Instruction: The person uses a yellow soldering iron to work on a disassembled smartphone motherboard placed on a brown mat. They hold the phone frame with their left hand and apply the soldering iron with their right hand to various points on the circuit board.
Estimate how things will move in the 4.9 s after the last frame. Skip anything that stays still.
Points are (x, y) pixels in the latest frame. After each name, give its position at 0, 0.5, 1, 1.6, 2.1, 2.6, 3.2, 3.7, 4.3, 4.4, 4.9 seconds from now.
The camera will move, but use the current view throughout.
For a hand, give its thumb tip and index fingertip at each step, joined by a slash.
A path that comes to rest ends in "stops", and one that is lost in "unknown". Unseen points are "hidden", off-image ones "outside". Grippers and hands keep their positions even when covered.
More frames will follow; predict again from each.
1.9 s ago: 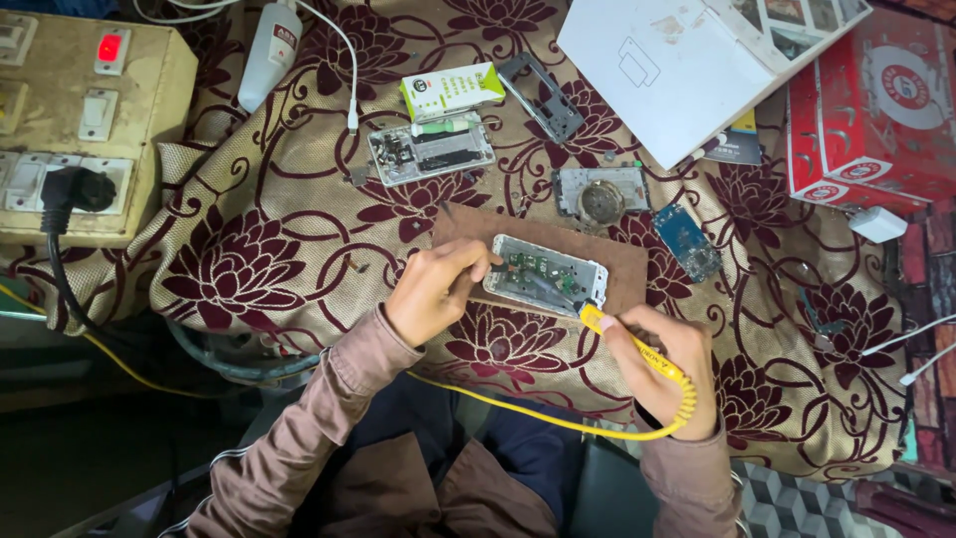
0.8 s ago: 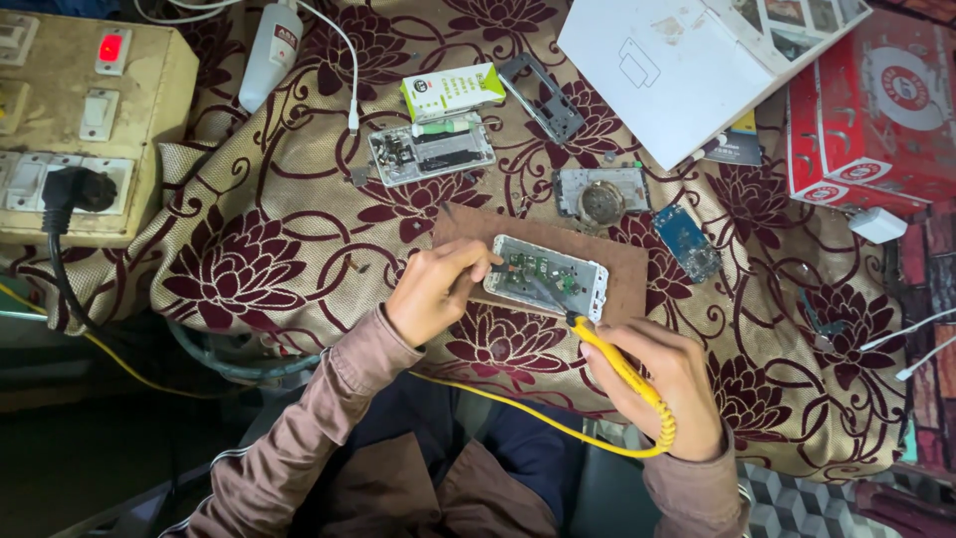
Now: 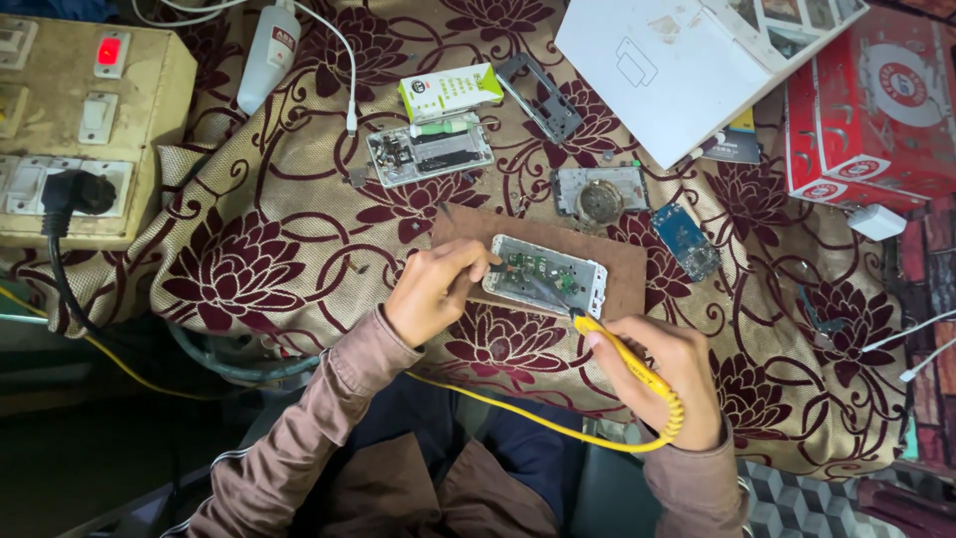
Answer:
yellow soldering iron: (600, 335) (642, 340) (635, 336) (637, 332) (638, 333) (637, 335) (636, 336) (639, 336) (636, 336) (637, 337) (648, 335)
right hand: (596, 344)/(600, 339) (645, 343)/(653, 337) (636, 339)/(644, 336) (640, 331)/(647, 326) (640, 332)/(647, 327) (636, 336)/(646, 333) (639, 337)/(646, 334) (641, 338)/(648, 335) (638, 340)/(647, 334) (637, 341)/(646, 335) (648, 335)/(653, 327)

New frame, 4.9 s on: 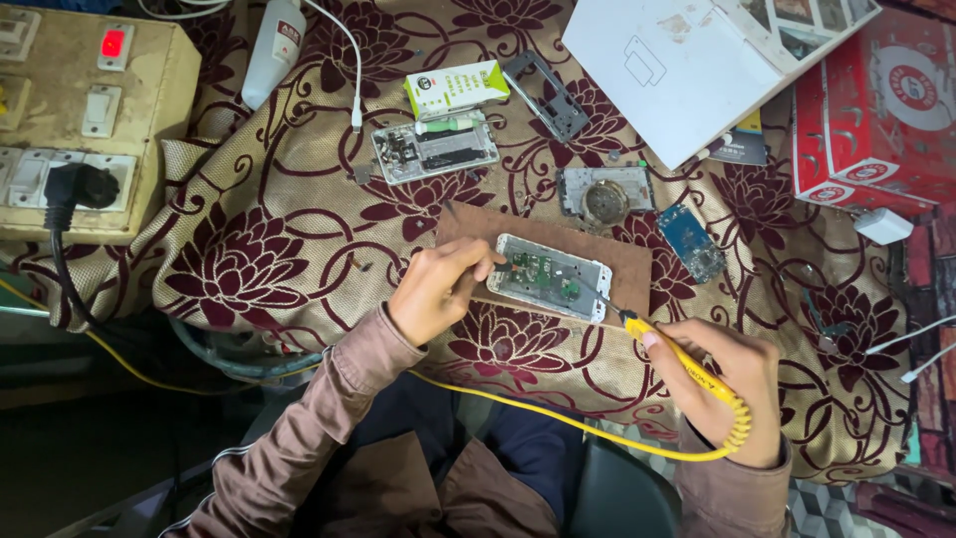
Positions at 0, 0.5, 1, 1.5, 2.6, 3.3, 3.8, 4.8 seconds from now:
yellow soldering iron: (651, 336) (628, 334) (610, 340) (613, 335) (653, 333) (653, 330) (653, 330) (664, 326)
right hand: (652, 336)/(656, 328) (631, 337)/(638, 329) (605, 348)/(611, 329) (612, 340)/(618, 324) (657, 336)/(657, 330) (658, 329)/(657, 323) (659, 328)/(659, 322) (667, 327)/(668, 318)

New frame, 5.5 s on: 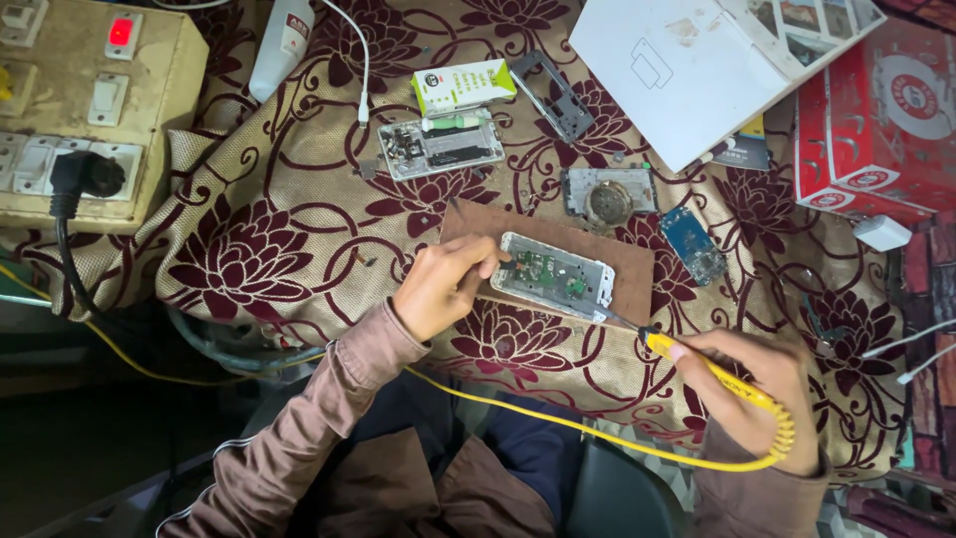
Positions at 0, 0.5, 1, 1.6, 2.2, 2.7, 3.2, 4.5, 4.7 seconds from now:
yellow soldering iron: (672, 350) (665, 341) (661, 341) (665, 337) (631, 333) (608, 335) (596, 341) (609, 332) (606, 330)
right hand: (682, 355)/(684, 346) (675, 342)/(676, 335) (667, 346)/(670, 337) (674, 337)/(678, 348) (638, 337)/(638, 331) (607, 339)/(613, 327) (597, 339)/(598, 332) (606, 338)/(606, 327) (607, 329)/(607, 334)

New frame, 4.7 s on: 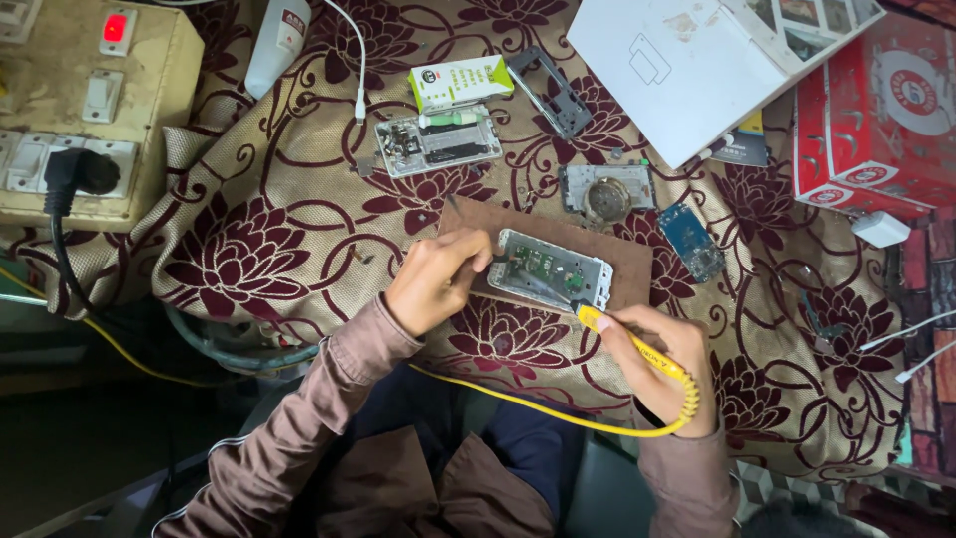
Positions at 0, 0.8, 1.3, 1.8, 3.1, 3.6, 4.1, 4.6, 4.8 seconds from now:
right hand: (605, 325)/(605, 330) (612, 323)/(614, 344) (602, 336)/(599, 334) (615, 332)/(617, 348) (601, 330)/(607, 316) (593, 339)/(594, 315) (603, 323)/(606, 324) (609, 328)/(611, 316) (606, 335)/(611, 315)

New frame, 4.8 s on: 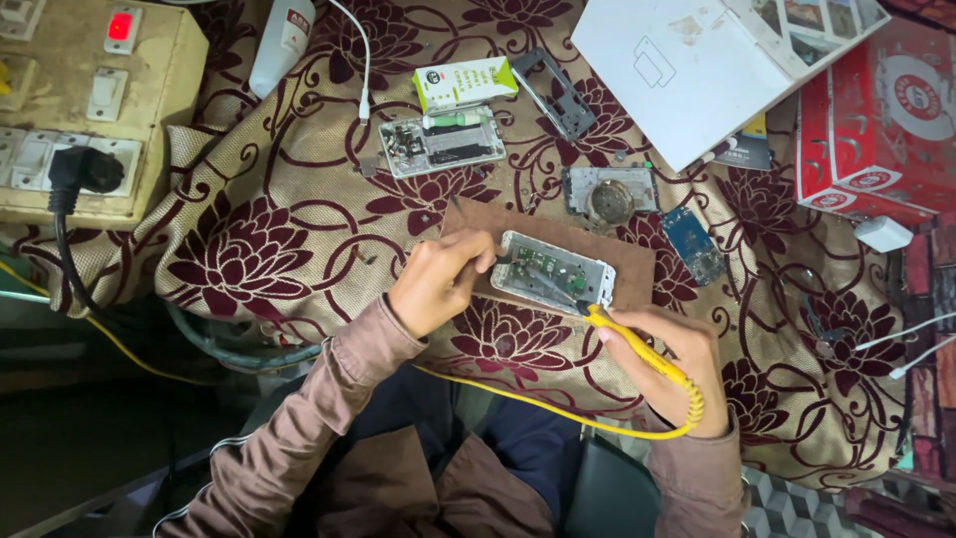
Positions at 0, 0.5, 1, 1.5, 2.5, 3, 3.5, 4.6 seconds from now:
yellow soldering iron: (612, 327) (612, 326) (606, 326) (626, 325) (656, 328) stops
right hand: (607, 338)/(613, 318) (610, 333)/(615, 317) (603, 335)/(608, 315) (628, 329)/(630, 312) (659, 329)/(661, 319) stops

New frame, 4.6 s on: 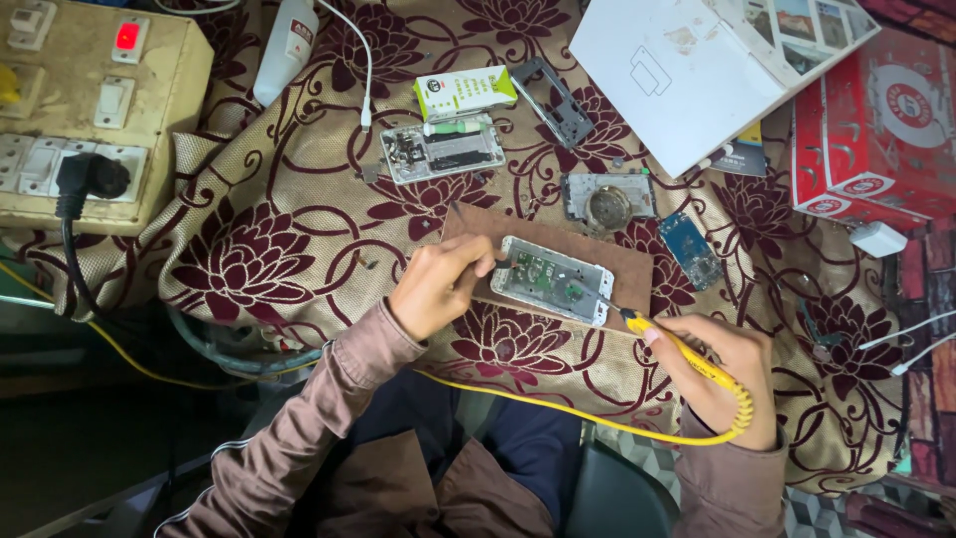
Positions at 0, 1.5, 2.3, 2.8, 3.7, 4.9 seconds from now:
yellow soldering iron: (651, 332) (656, 332) (652, 332) (667, 329) (670, 338) (662, 338)
right hand: (653, 334)/(656, 321) (662, 335)/(662, 324) (656, 333)/(658, 323) (672, 332)/(671, 320) (677, 342)/(679, 329) (667, 332)/(679, 347)

